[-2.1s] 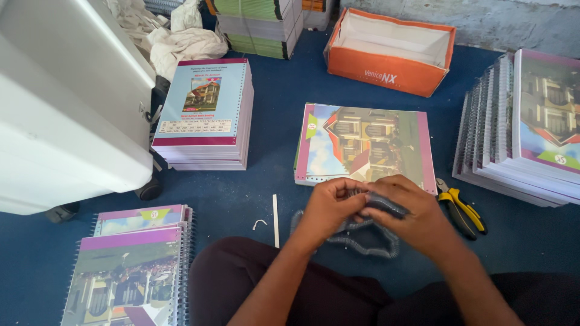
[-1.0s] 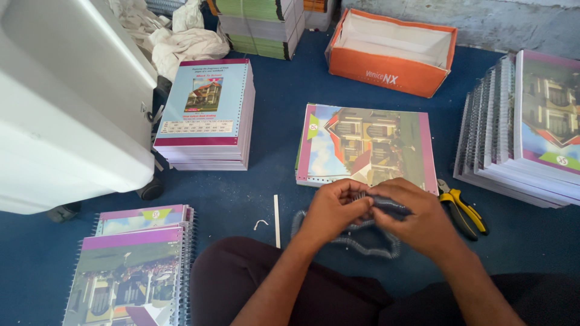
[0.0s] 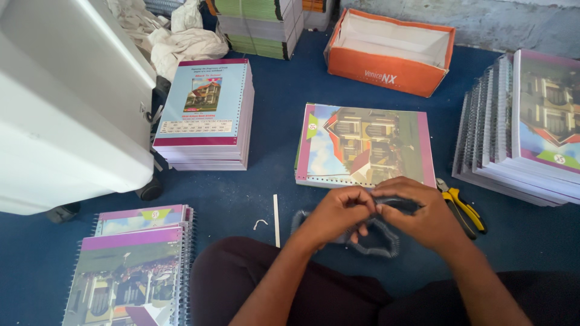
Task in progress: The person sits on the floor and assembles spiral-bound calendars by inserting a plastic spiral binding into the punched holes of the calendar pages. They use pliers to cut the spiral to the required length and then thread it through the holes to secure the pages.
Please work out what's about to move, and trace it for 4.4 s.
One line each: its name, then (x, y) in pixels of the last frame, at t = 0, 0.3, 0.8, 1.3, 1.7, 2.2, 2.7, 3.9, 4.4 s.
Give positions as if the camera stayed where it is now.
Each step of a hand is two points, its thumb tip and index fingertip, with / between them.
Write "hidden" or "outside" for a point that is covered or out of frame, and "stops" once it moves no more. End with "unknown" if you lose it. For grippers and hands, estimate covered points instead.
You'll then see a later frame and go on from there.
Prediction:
yellow and black pliers: (460, 207) (452, 200) (445, 193) (445, 193) (471, 184) (402, 203) (388, 211) (362, 217) (363, 213)
long clear plastic spiral coil: (359, 243) (354, 239) (346, 237) (344, 238) (345, 238) (350, 237) (348, 236) (337, 235) (338, 236)
short clear plastic spiral piece: (390, 201) (366, 189) (358, 159) (347, 156) (341, 154) (351, 152) (358, 159) (361, 163) (364, 163)
left hand: (370, 210)/(372, 212) (358, 193)/(363, 193) (340, 176)/(346, 174) (333, 174)/(338, 168) (334, 171)/(337, 167) (350, 178)/(352, 171) (357, 185)/(360, 176) (344, 173)/(353, 160) (348, 172)/(359, 156)
right hand: (379, 212)/(373, 192) (410, 184)/(411, 169) (438, 201)/(456, 196) (437, 200)/(458, 202) (456, 191)/(474, 210) (404, 200)/(388, 200) (390, 210)/(376, 216) (366, 236)/(349, 219) (355, 232)/(353, 227)

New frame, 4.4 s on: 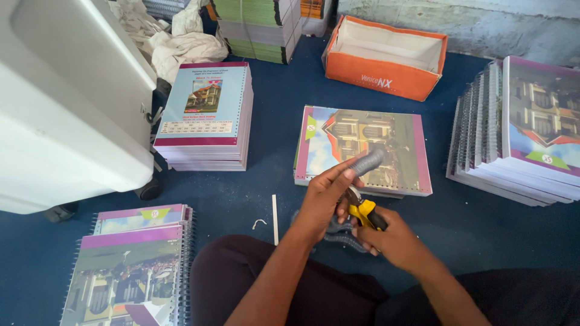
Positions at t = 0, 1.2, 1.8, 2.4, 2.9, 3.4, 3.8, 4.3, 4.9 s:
yellow and black pliers: (364, 212) (464, 196) (442, 205) (484, 218) stops
short clear plastic spiral piece: (365, 164) (370, 224) (373, 206) (372, 193) (367, 192) (378, 188) (385, 185) (383, 183) (372, 181)
left hand: (349, 172)/(360, 157) (362, 230)/(373, 214) (365, 211)/(371, 196) (361, 191)/(361, 182) (364, 197)/(365, 183) (363, 191)/(358, 179) (356, 194)/(353, 185) (335, 186)/(345, 192) (324, 175)/(328, 182)
right hand: (355, 233)/(354, 227) (447, 201)/(465, 205) (443, 206)/(462, 200) (401, 196)/(394, 190) (387, 202)/(384, 196) (412, 180)/(406, 183) (425, 174)/(417, 187) (440, 167)/(432, 179) (424, 171)/(428, 184)

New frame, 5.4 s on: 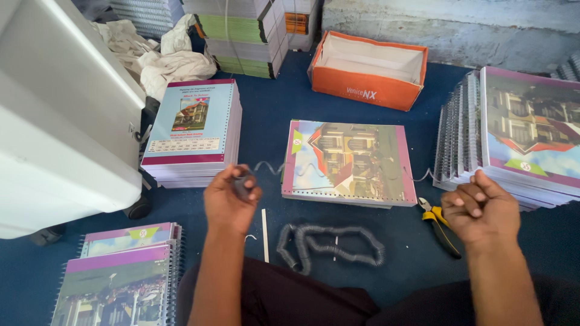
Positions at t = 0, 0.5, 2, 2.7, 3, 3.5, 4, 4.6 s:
short clear plastic spiral piece: (344, 170) (338, 176) (358, 183) (364, 185) (376, 193) (380, 194) (358, 184) (349, 173)
left hand: (229, 166)/(232, 173) (174, 178)/(179, 170) (340, 193)/(348, 200) (356, 209)/(343, 195) (355, 208)/(341, 202) (324, 202)/(325, 198) (271, 166)/(273, 176) (199, 166)/(204, 171)
right hand: (479, 173)/(483, 178) (509, 176)/(511, 185) (373, 202)/(369, 197) (378, 195)/(374, 190) (403, 182)/(398, 180) (428, 174)/(426, 175) (443, 175)/(441, 184) (502, 176)/(499, 180)

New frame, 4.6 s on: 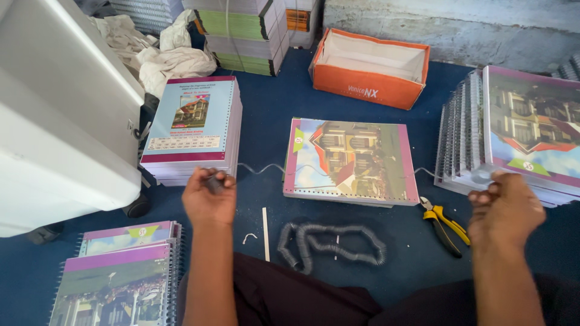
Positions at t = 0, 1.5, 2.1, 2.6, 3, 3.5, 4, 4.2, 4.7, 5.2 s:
short clear plastic spiral piece: (349, 174) (356, 199) (366, 190) (369, 183) (384, 182) (380, 181) (374, 180) (377, 183) (371, 184) (339, 166)
left hand: (198, 167)/(202, 172) (353, 204)/(355, 199) (362, 212)/(349, 195) (346, 197)/(353, 202) (325, 186)/(334, 188) (358, 206)/(361, 198) (354, 204)/(356, 201) (345, 195)/(350, 196) (297, 174)/(304, 180) (192, 170)/(197, 174)
right hand: (502, 176)/(499, 180) (365, 204)/(360, 194) (368, 204)/(365, 199) (373, 199)/(371, 194) (394, 190)/(391, 187) (383, 194)/(381, 188) (375, 196)/(373, 192) (380, 193)/(379, 190) (414, 179)/(410, 182) (458, 163)/(453, 166)

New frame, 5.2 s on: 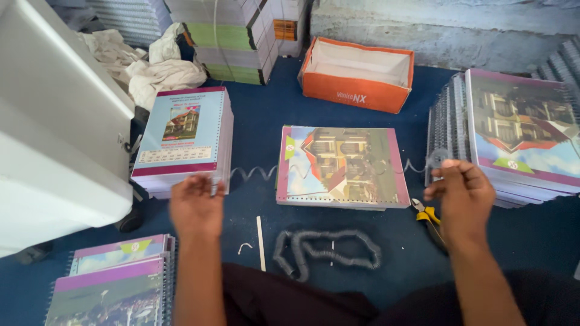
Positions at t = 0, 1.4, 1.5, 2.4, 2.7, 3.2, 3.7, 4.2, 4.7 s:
short clear plastic spiral piece: (331, 170) (372, 173) (370, 168) (390, 173) (403, 178) (403, 182) (371, 178) (325, 197) (284, 203)
left hand: (185, 179)/(190, 182) (167, 186)/(174, 182) (186, 178)/(193, 175) (299, 189)/(300, 199) (331, 196)/(331, 206) (332, 191)/(333, 201) (364, 187)/(355, 165) (307, 184)/(310, 176) (269, 209)/(276, 194)
right hand: (447, 165)/(442, 167) (561, 163)/(553, 164) (544, 158)/(537, 159) (417, 175)/(414, 176) (419, 176)/(418, 178) (439, 175)/(436, 176) (364, 206)/(368, 199) (334, 221)/(337, 211) (304, 214)/(303, 204)

